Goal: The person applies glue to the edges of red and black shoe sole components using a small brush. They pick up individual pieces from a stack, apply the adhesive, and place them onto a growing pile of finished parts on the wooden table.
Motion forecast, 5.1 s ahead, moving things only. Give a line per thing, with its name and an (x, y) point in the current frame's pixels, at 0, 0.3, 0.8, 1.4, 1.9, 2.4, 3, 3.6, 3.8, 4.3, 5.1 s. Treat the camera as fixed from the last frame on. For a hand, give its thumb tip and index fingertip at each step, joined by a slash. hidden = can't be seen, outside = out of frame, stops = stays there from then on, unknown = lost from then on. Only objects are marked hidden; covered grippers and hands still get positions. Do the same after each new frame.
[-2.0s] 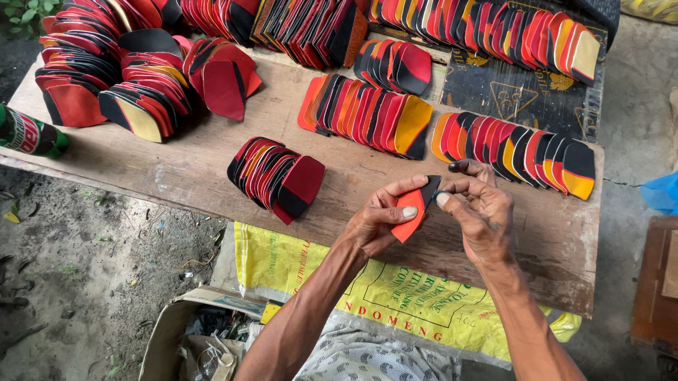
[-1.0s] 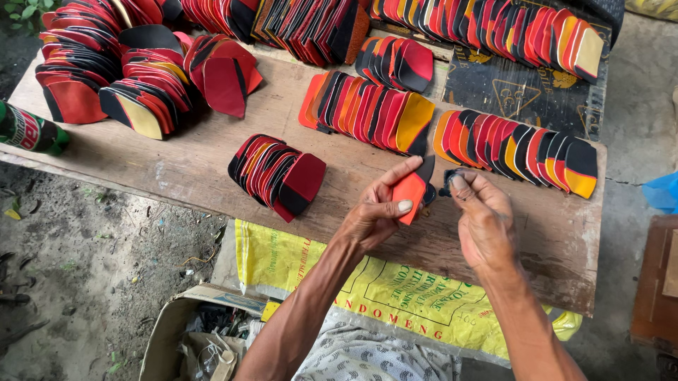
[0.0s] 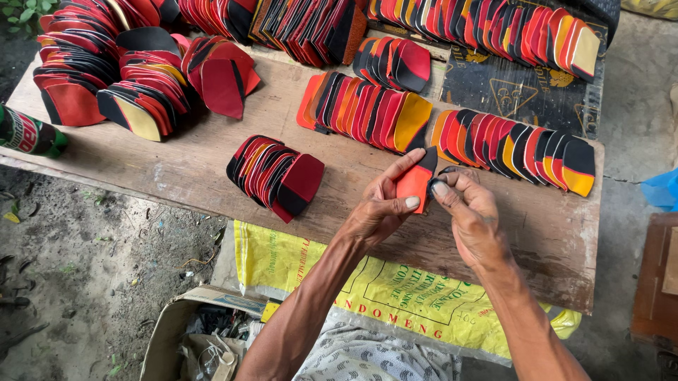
orange and black leather piece: (416, 181) (415, 177) (415, 176) (416, 177) (415, 176) (425, 189) (416, 177) (427, 59) (435, 71) (429, 70) (418, 68)
small black glue applicator: (433, 185) (430, 193) (428, 201) (431, 194) (427, 200) (450, 174) (428, 201) (446, 196) (451, 195) (444, 200) (421, 205)
left hand: (416, 204)/(421, 153) (416, 198)/(418, 150) (416, 195)/(417, 150) (416, 196)/(417, 151) (414, 191)/(415, 150) (420, 211)/(432, 160) (416, 195)/(416, 151) (420, 73)/(427, 29) (427, 69)/(436, 46) (418, 78)/(431, 53) (325, 151)/(324, 125)
right hand: (438, 191)/(435, 186) (432, 201)/(432, 200) (428, 210)/(431, 204) (433, 202)/(434, 196) (429, 210)/(432, 202) (458, 179)/(457, 176) (432, 212)/(434, 205) (455, 207)/(457, 200) (459, 206)/(460, 201) (446, 206)/(449, 201) (423, 215)/(425, 206)

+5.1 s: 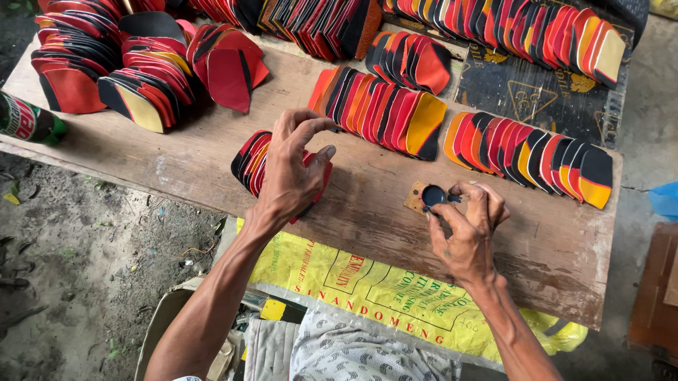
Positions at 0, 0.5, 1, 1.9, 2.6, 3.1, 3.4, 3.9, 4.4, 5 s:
pinkish-red and black leather piece: (321, 178) (321, 178) (321, 178) hidden (372, 199) (408, 188) (424, 186) (426, 193) (424, 200) (423, 202)
small black glue applicator: (429, 210) (427, 210) (429, 207) (451, 199) (430, 194) (451, 192) (441, 198) (445, 194) (444, 200) (446, 192)
left hand: (333, 152)/(333, 125) (303, 183)/(326, 154) (316, 185)/(328, 173) (320, 197)/(337, 181) (383, 194)/(374, 187) (415, 201)/(417, 156) (426, 198)/(431, 154) (426, 206)/(434, 161) (424, 215)/(435, 167) (425, 209)/(433, 169)
right hand: (431, 220)/(434, 212) (432, 220)/(433, 211) (432, 214)/(437, 210) (453, 205)/(457, 199) (437, 199)/(435, 194) (452, 198)/(459, 192) (444, 207)/(445, 199) (451, 202)/(450, 195) (448, 207)/(447, 201) (449, 198)/(451, 196)

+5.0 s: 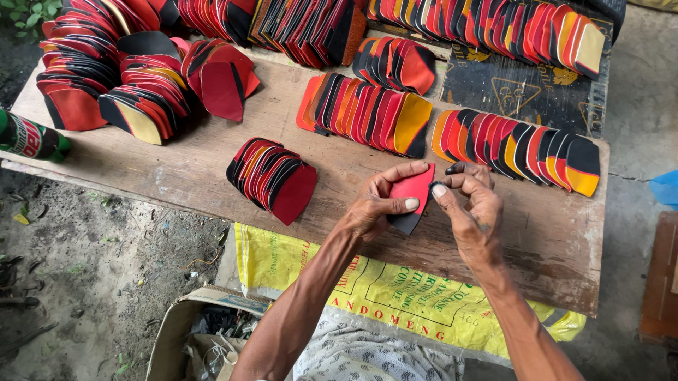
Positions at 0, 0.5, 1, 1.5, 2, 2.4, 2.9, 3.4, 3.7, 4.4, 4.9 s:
pinkish-red and black leather piece: (410, 197) (411, 201) (409, 205) (411, 201) (411, 201) (413, 205) (409, 194) (411, 196) (415, 202) (410, 176) (411, 176)
small black glue applicator: (433, 187) (438, 186) (441, 177) (444, 173) (443, 178) (450, 172) (433, 189) (439, 182) (448, 171) (428, 189) (426, 194)
left hand: (414, 205)/(421, 166) (414, 210)/(425, 172) (410, 216)/(424, 179) (414, 211)/(425, 172) (415, 211)/(427, 172) (413, 215)/(430, 177) (412, 204)/(422, 165) (414, 205)/(426, 167) (417, 213)/(431, 175) (414, 196)/(418, 145) (415, 195)/(420, 145)
right hand: (436, 192)/(439, 191) (440, 192)/(440, 192) (446, 181)/(444, 182) (451, 177)/(451, 175) (449, 182)/(448, 179) (459, 177)/(459, 172) (440, 195)/(439, 190) (446, 187)/(446, 182) (455, 174)/(454, 171) (432, 194)/(429, 193) (430, 201)/(429, 200)

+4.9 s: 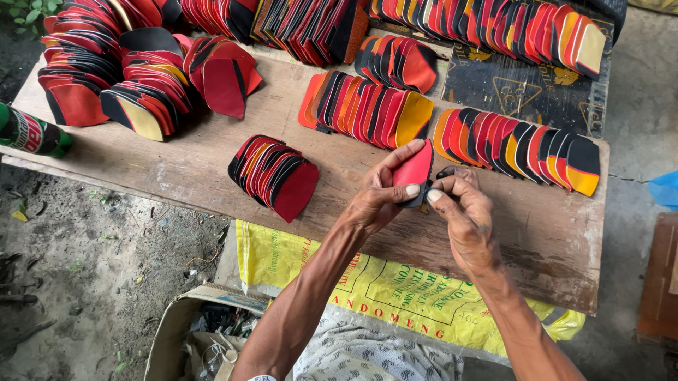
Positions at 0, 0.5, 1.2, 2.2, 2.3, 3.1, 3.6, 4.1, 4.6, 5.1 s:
pinkish-red and black leather piece: (413, 175) (411, 172) (411, 176) (416, 200) (416, 199) (395, 172) (442, 57) (443, 75) (424, 66) (424, 66)
small black glue applicator: (428, 193) (426, 197) (432, 196) (450, 169) (451, 170) (427, 196) (430, 194) (433, 191) (436, 186) (442, 189)
left hand: (417, 193)/(421, 144) (414, 189)/(417, 142) (414, 195)/(420, 145) (416, 217)/(433, 172) (418, 216)/(433, 168) (395, 182)/(404, 138) (433, 63)/(440, 40) (428, 82)/(433, 71) (390, 61)/(396, 41) (286, 192)/(303, 162)
right hand: (432, 200)/(431, 199) (430, 205)/(431, 204) (436, 204)/(435, 199) (460, 173)/(456, 165) (458, 173)/(453, 165) (430, 200)/(438, 196) (433, 199)/(438, 194) (435, 197)/(440, 191) (439, 192)/(446, 184) (454, 190)/(451, 181)

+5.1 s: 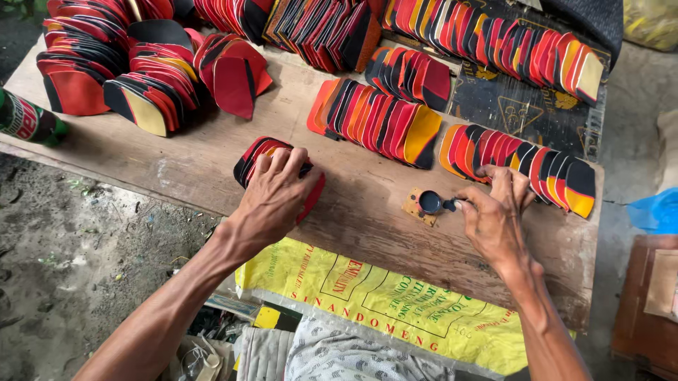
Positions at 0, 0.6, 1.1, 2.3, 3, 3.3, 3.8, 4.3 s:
plain red leather piece: (311, 197) (311, 197) (311, 197) (311, 197) (311, 197) (316, 202) (320, 198) (327, 200)
left hand: (297, 200)/(317, 171) (295, 198)/(313, 167) (294, 199)/(312, 166) (296, 202)/(315, 176) (296, 202)/(313, 179) (298, 202)/(315, 180) (301, 200)/(323, 177) (308, 202)/(331, 177)

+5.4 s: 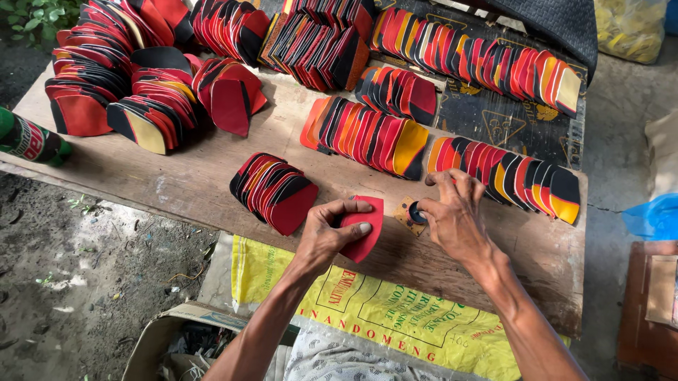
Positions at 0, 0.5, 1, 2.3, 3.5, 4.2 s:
plain red leather piece: (361, 228) (388, 207) (404, 208) (406, 213) (411, 189) (415, 194)
small black glue applicator: (417, 213) (428, 208) (429, 207) (424, 220) (422, 217) (436, 200)
left hand: (370, 229)/(370, 209) (390, 213)/(392, 182) (406, 212)/(410, 182) (406, 220)/(413, 186) (413, 201)/(413, 162) (416, 211)/(420, 167)
right hand: (425, 216)/(419, 211) (429, 215)/(435, 209) (435, 210)/(433, 208) (428, 225)/(423, 223) (424, 223)/(423, 219) (441, 204)/(437, 203)

